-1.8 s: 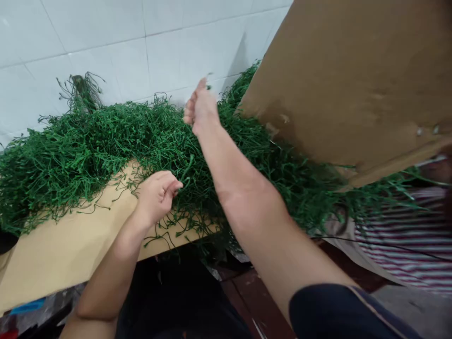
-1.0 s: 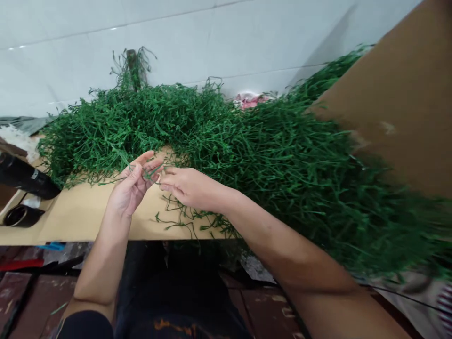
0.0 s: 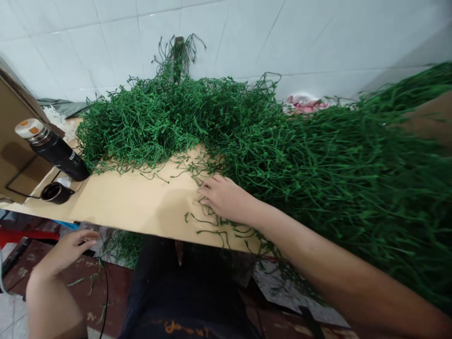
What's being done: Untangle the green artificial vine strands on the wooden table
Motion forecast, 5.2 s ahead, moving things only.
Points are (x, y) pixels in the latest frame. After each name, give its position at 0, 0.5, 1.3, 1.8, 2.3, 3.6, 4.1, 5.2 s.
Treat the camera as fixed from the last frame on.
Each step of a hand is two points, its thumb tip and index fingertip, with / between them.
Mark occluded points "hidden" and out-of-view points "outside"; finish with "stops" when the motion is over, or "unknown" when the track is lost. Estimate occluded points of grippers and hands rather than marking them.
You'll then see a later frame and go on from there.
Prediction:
green artificial vine strand: hidden (165, 148) (364, 127) hidden hidden hidden hidden hidden
tangled green vine sprig: hidden hidden hidden (245, 173) (251, 169) (247, 147) (243, 152) (238, 152)
left hand: (101, 238)/(102, 236) (121, 204)/(123, 204) (152, 157)/(142, 136) (245, 159)/(242, 141) (248, 156)/(235, 168) (244, 139)/(234, 157) (238, 150)/(231, 163) (227, 133)/(226, 145)
right hand: (203, 199)/(201, 195) (162, 149)/(164, 152) (355, 121)/(335, 135) (256, 183)/(248, 167) (274, 159)/(272, 173) (273, 127)/(273, 127) (252, 134)/(272, 149) (262, 143)/(267, 165)

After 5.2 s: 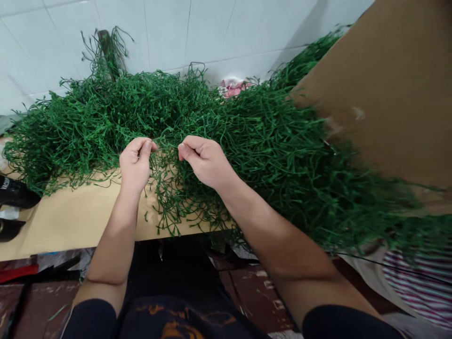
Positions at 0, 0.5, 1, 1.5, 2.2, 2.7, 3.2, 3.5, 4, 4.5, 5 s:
tangled green vine sprig: (164, 155) (130, 161) (155, 154) (139, 152) (157, 158) (154, 154) (127, 159) (138, 154) (153, 144) (142, 150) (144, 150)
left hand: (151, 140)/(156, 150) (112, 141)/(115, 150) (155, 139)/(150, 142) (137, 125)/(133, 132) (158, 124)/(152, 130) (155, 123)/(149, 129) (122, 124)/(119, 131) (136, 120)/(133, 130) (154, 115)/(150, 126) (130, 116)/(129, 125) (143, 117)/(137, 127)
right hand: (176, 146)/(186, 163) (287, 91)/(284, 107) (159, 152)/(169, 165) (235, 113)/(256, 102) (164, 163)/(174, 175) (188, 155)/(186, 169) (194, 201)/(194, 218) (226, 131)/(243, 118) (162, 150)/(166, 146) (161, 186)/(170, 198) (193, 133)/(202, 123)

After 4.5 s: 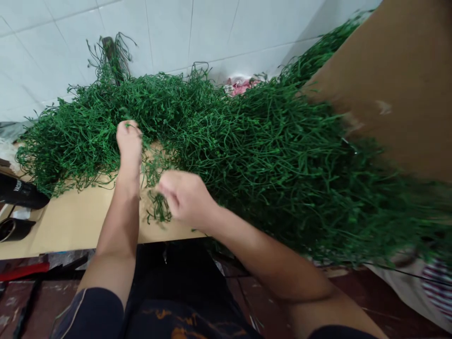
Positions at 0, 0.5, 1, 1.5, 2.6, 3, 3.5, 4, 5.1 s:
tangled green vine sprig: (144, 153) (145, 153) (147, 155) (139, 153) (145, 155) (122, 153) (116, 133) (116, 155) hidden
green artificial vine strand: hidden hidden hidden hidden (145, 169) (167, 245) hidden hidden hidden
left hand: (131, 120)/(131, 128) (144, 120)/(138, 130) (146, 116)/(141, 128) (144, 121)/(136, 129) (156, 130)/(149, 137) (119, 121)/(117, 129) (107, 105)/(111, 107) (133, 154)/(152, 164) (148, 147)/(145, 161)
right hand: (160, 189)/(169, 201) (193, 135)/(204, 125) (157, 161)/(166, 174) (199, 135)/(207, 115) (146, 160)/(146, 165) (169, 197)/(163, 203) (146, 174)/(153, 158) (147, 151)/(156, 165) (160, 162)/(163, 173)

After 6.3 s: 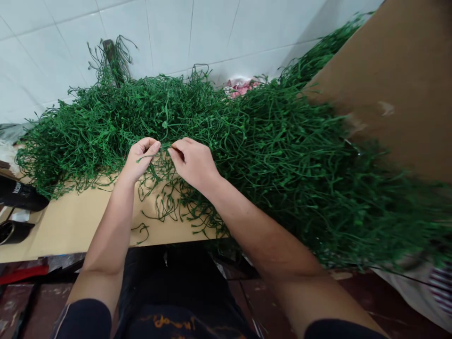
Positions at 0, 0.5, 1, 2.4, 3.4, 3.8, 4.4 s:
tangled green vine sprig: (160, 151) (158, 154) (127, 159) (150, 144) (153, 144) (126, 141) (150, 143)
green artificial vine strand: hidden (173, 154) (350, 73) hidden hidden hidden hidden
left hand: (163, 142)/(157, 151) (157, 141)/(154, 153) (127, 138)/(127, 147) (150, 127)/(146, 139) (157, 129)/(152, 141) (131, 124)/(132, 136) (155, 129)/(152, 136)
right hand: (171, 150)/(171, 156) (178, 150)/(176, 160) (293, 82)/(271, 101) (160, 147)/(163, 152) (161, 148)/(165, 159) (188, 149)/(192, 164) (158, 145)/(161, 156)

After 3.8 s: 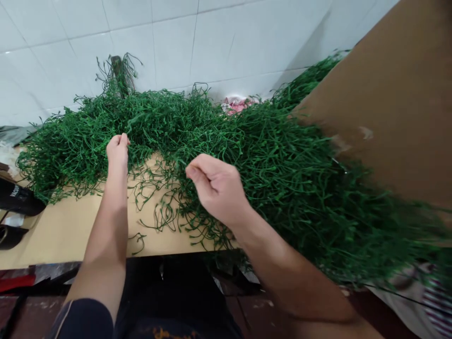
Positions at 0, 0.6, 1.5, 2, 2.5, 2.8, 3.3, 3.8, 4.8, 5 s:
tangled green vine sprig: (130, 149) (153, 152) (152, 155) (153, 153) (152, 155) (158, 155) (150, 158) (136, 157) (140, 164) (145, 165)
left hand: (136, 133)/(136, 144) (159, 139)/(155, 145) (155, 140)/(150, 145) (155, 138)/(150, 146) (155, 140)/(152, 148) (157, 136)/(157, 142) (152, 133)/(150, 140) (133, 129)/(130, 139) (125, 130)/(132, 134) (130, 130)/(138, 130)
right hand: (191, 161)/(195, 174) (161, 155)/(164, 165) (150, 161)/(158, 162) (155, 155)/(160, 160) (158, 161)/(165, 165) (166, 158)/(171, 162) (163, 155)/(166, 164) (212, 143)/(217, 145) (170, 161)/(177, 153) (152, 172)/(156, 176)

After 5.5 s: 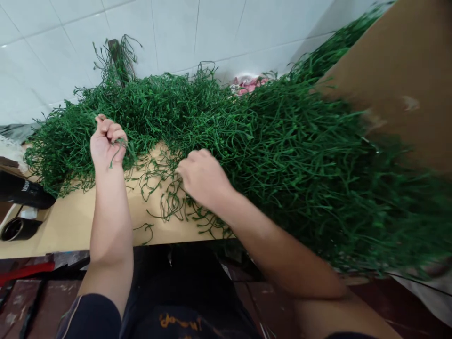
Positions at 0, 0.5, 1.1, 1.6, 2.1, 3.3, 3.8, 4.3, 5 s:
tangled green vine sprig: (121, 147) (145, 155) (133, 149) (146, 156) (148, 153) (80, 234) (98, 264) hidden hidden
left hand: (100, 121)/(101, 121) (121, 124)/(121, 124) (115, 122)/(116, 122) (125, 124)/(127, 123) (132, 128)/(136, 129) (52, 290)/(59, 295) (100, 287)/(97, 298) (91, 263)/(93, 272) (121, 141)/(106, 126)
right hand: (177, 177)/(178, 177) (154, 166)/(158, 177) (225, 111)/(259, 85) (156, 167)/(160, 180) unknown

